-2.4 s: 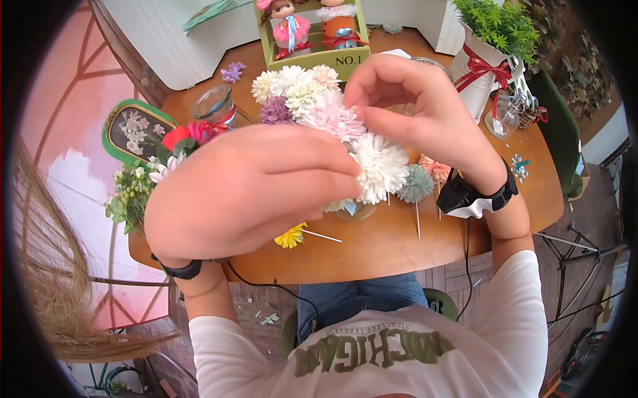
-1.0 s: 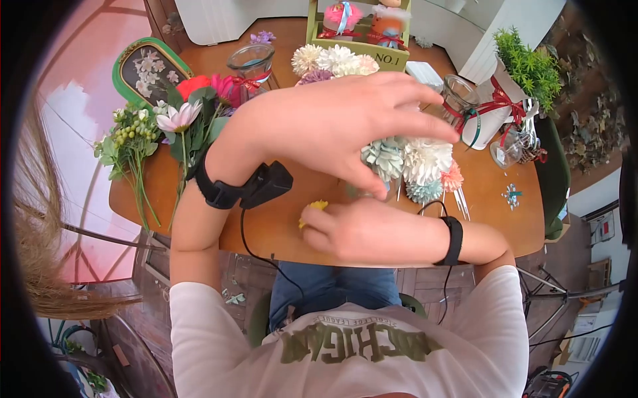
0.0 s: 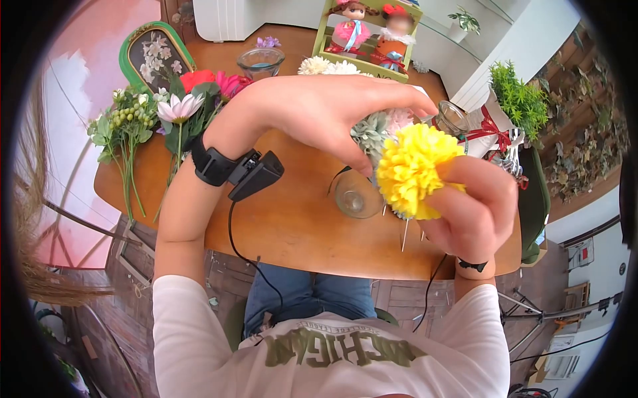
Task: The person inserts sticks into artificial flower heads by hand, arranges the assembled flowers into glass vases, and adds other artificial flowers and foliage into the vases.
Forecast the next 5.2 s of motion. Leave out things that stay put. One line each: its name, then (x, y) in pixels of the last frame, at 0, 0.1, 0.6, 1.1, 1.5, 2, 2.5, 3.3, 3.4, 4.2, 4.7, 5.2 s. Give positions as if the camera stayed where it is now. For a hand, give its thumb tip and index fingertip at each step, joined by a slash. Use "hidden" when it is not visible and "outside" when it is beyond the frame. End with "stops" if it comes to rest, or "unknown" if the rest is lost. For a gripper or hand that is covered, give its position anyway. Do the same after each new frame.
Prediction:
yellow pompom flower: (417, 169) (400, 172) (419, 161) (398, 174) (408, 177) (390, 186) (398, 145) hidden hidden hidden (451, 124) (476, 130)
purple pompom flower: hidden hidden hidden hidden hidden (436, 125) (525, 140) (442, 133) (434, 141) (425, 153) (402, 147) (410, 146)
pale teal pompom flower: (411, 205) (411, 205) (411, 205) (411, 205) (411, 205) (411, 205) (411, 205) (411, 205) (411, 205) (411, 205) (413, 196) (511, 118)
white pompom flower: (421, 171) (421, 171) (421, 171) (421, 171) (421, 171) (409, 176) (399, 179) (403, 184) (407, 184) (395, 190) hidden hidden
pale pink pompom flower: (399, 121) (399, 121) (399, 121) (399, 121) (399, 121) (399, 121) (399, 121) (399, 121) (401, 127) (421, 177) (381, 187) (403, 185)
grey-green pompom flower: (371, 134) (370, 132) (369, 134) (370, 145) (370, 145) (370, 145) (370, 145) hidden hidden hidden (429, 159) (429, 159)
left hand: (368, 160)/(436, 111) (368, 162)/(437, 113) (361, 164)/(433, 113) (367, 205)/(435, 131) (398, 217)/(456, 147) (364, 178)/(406, 179) (368, 188)/(414, 171) (374, 179)/(402, 168) (378, 182)/(403, 169) (396, 176)/(439, 164) (359, 160)/(393, 162) (373, 181)/(410, 162)
right hand: (422, 198)/(427, 187) (411, 200)/(408, 186) (428, 185)/(430, 169) (427, 199)/(423, 183) (418, 166)/(416, 151) (438, 132)/(435, 119) (529, 142)/(540, 127) (445, 157)/(456, 140) (439, 172)/(445, 149) (428, 181)/(423, 159) (412, 191)/(404, 177) (518, 122)/(537, 120)

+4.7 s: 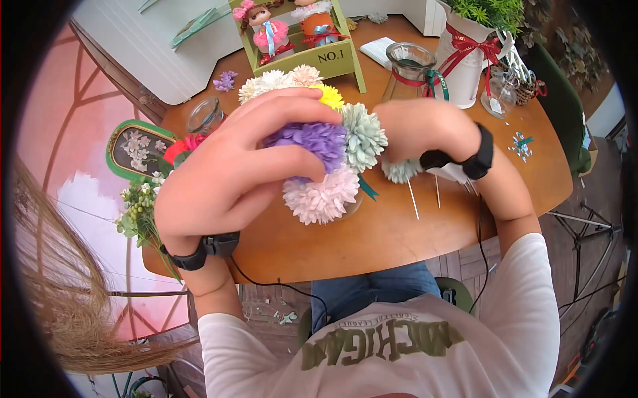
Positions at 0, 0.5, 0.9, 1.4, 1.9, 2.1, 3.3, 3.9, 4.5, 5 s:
yellow pompom flower: (327, 98) (319, 101) (319, 101) (319, 101) (331, 101) (340, 119) (336, 166) (336, 166) (336, 166) (322, 184)
purple pompom flower: (309, 147) (303, 149) (296, 153) (272, 162) (280, 156) (275, 120) (283, 122) (285, 125) (275, 108) (247, 121)
pale teal pompom flower: (401, 167) (370, 34) (347, 40) (316, 141) (334, 152) (309, 151) (266, 178) (268, 181) (262, 186) (255, 180)
peach pompom flower: (430, 155) (430, 155) (430, 155) (430, 155) (430, 155) (430, 155) (366, 61) (353, 70) (315, 140) (341, 122)
pale pink pompom flower: (321, 193) (321, 193) (321, 193) (321, 193) (297, 194) (269, 178) hidden hidden hidden hidden
grey-green pompom flower: (363, 136) (354, 140) (354, 140) (353, 156) (351, 173) (321, 184) hidden hidden hidden hidden
left hand: (275, 184)/(301, 173) (287, 203)/(309, 168) (289, 205)/(306, 177) (305, 221)/(298, 107) (274, 186)/(324, 135) (247, 173)/(293, 149) (232, 185)/(289, 182) (236, 185)/(294, 182) (237, 184)/(289, 144) (264, 208)/(267, 94)
right hand: (399, 161)/(385, 149) (407, 26)/outside (388, 38)/(394, 14) (355, 157)/(334, 140) (411, 139)/(402, 120) (411, 138)/(409, 120) (377, 62)/(380, 24) (380, 83)/(351, 51) (327, 154)/(306, 119) (322, 222)/(245, 129)

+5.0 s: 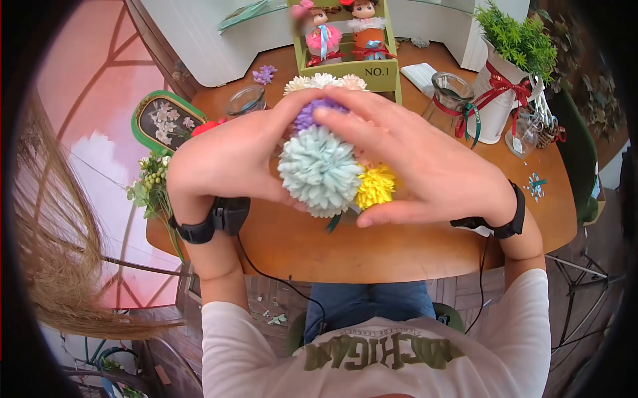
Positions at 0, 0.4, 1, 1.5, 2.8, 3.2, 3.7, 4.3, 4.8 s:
yellow pompom flower: (374, 186) (399, 182) (411, 116) (408, 148) (379, 92) (373, 92) stops
purple pompom flower: (317, 113) (343, 114) (334, 84) (343, 89) (368, 45) stops
pale teal pompom flower: (319, 169) (340, 165) (365, 101) (348, 129) (347, 60) stops
peach pompom flower: (398, 135) (400, 131) (379, 71) (401, 98) (398, 65) stops
pale pink pompom flower: hidden (312, 140) (340, 115) (335, 117) hidden hidden hidden hidden hidden
grey-green pompom flower: hidden (337, 200) (359, 140) (346, 162) (343, 90) stops
glass vase with red and green ribbons: (346, 216) (356, 214) (361, 178) (368, 187) (368, 129) stops
glass vase with red and blue ribbons: (246, 102) (246, 102) (246, 102) (246, 102) (246, 102) (259, 125) (258, 142) (353, 218) (379, 199)
round glass bowl of pompom flowers: (324, 85) (324, 85) (324, 85) (326, 124) (312, 116) stops
left hand: (305, 201)/(329, 94) (314, 195)/(332, 164) (326, 188)/(305, 181) (338, 89)/(332, 68) (302, 86)/(297, 59) (257, 122)/(257, 83) (252, 143)/(252, 107) (330, 231)/(375, 186) (368, 209)/(407, 154)
right hand: (362, 223)/(316, 120) (412, 201)/(387, 52) (373, 179)/(362, 138) (378, 199)/(389, 173) (372, 138)/(380, 115) (391, 160)/(408, 146) (390, 210)/(394, 190) (431, 155)/(433, 133) (454, 83)/(460, 57)

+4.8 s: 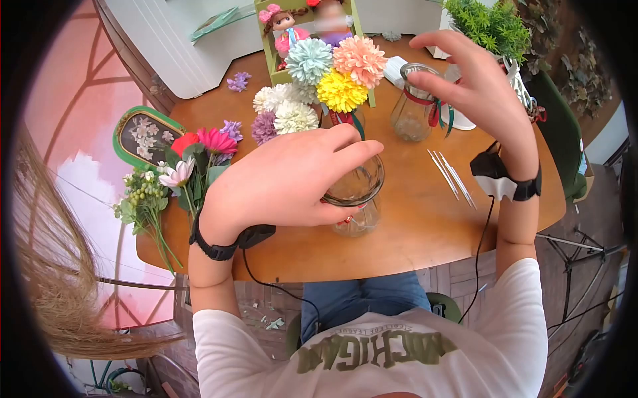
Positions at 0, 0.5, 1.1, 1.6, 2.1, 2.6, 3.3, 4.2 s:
glass vase with red and blue ribbons: (354, 194) (330, 189) (309, 190) (316, 189) stops
glass vase with red and green ribbons: (417, 103) (414, 109) (388, 188) (385, 185) stops
purple lilac bunch: (230, 131) (230, 131) (230, 131) (230, 131) (230, 131) (230, 131) outside outside
pale pink long-stemmed flower: (176, 172) (176, 172) (176, 172) (176, 172) (176, 172) (170, 163) hidden outside
left hand: (343, 205)/(376, 147) (321, 195)/(347, 140) (299, 195)/(307, 130) (264, 142)/(259, 92) (179, 154)/(157, 170) (190, 219)/(180, 221) (155, 54)/(191, 32) (379, 80)/(380, 43)
right hand: (419, 72)/(424, 46) (414, 101)/(402, 63) (393, 195)/(353, 152) (388, 191)/(353, 145) (425, 168)/(405, 107) (447, 95)/(439, 77) (466, 90)/(467, 91) (412, 84)/(400, 54)

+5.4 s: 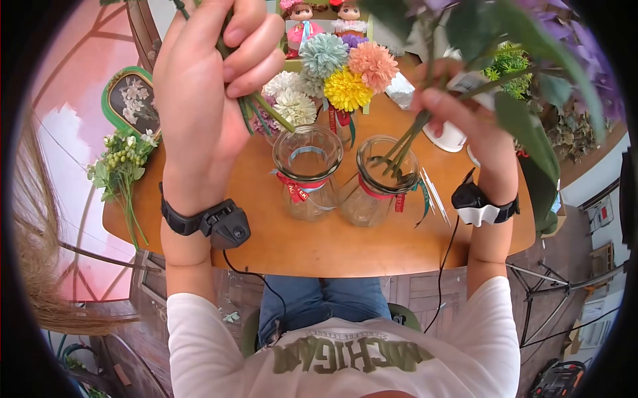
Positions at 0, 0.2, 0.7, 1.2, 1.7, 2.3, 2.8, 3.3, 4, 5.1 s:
glass vase with red and green ribbons: (379, 182) (379, 182) (374, 194) (381, 192) (401, 156) (417, 155) (419, 149) (411, 154) stops
purple lilac bunch: (518, 50) (450, 48) (406, 77) (414, 79) (436, 58) (455, 54) (453, 53) (475, 86) stops
left hand: outside outside outside outside outside outside outside/(337, 7) (338, 11)/(367, 27) (447, 130)/(452, 151) outside
right hand: (429, 88)/(418, 76) (396, 134)/(403, 123) (437, 154)/(431, 124) (445, 140)/(433, 121) (448, 142)/(434, 109) (454, 147)/(451, 115) (456, 143)/(450, 118) (533, 112)/(538, 104) (593, 204)/(551, 115) (518, 60)/(514, 59)

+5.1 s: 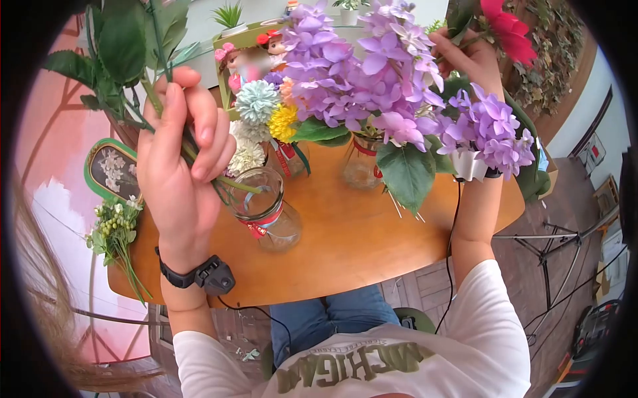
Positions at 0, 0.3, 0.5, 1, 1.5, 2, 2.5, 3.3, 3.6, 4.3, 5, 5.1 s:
magenta gerbera daisy: (506, 30) (394, 72) (395, 76) (380, 79) hidden hidden hidden hidden hidden hidden hidden hidden
red rose: hidden hidden hidden hidden hidden outside (224, 50) (129, 145) (129, 145) (129, 145) hidden hidden
red rose: hidden hidden hidden hidden hidden hidden hidden hidden outside (139, 59) (102, 96) (84, 105)
pale pink long-stemmed flower: hidden hidden hidden hidden outside hidden hidden outside (342, 12) (516, 13) (212, 158) (203, 160)
left hand: (163, 90)/(194, 68) (155, 90)/(186, 66) (161, 86)/(191, 66) (199, 80)/(232, 87) (233, 86)/(261, 126) (181, 69)/(212, 76) (123, 79)/(153, 70) (209, 91)/(267, 143) (240, 96)/(293, 128) (170, 83)/(205, 67) (97, 100)/(140, 58) (83, 105)/(121, 57)
right hand: (434, 38)/(432, 38) (417, 67)/(409, 65) (415, 64)/(408, 60) (576, 82)/(578, 70) (258, 117)/(300, 11) (330, 24)/(303, 18) (236, 152)/(242, 144) (239, 68)/(272, 5) (280, 52)/outside (442, 23)/outside (262, 191)/(231, 150) (258, 194)/(216, 142)

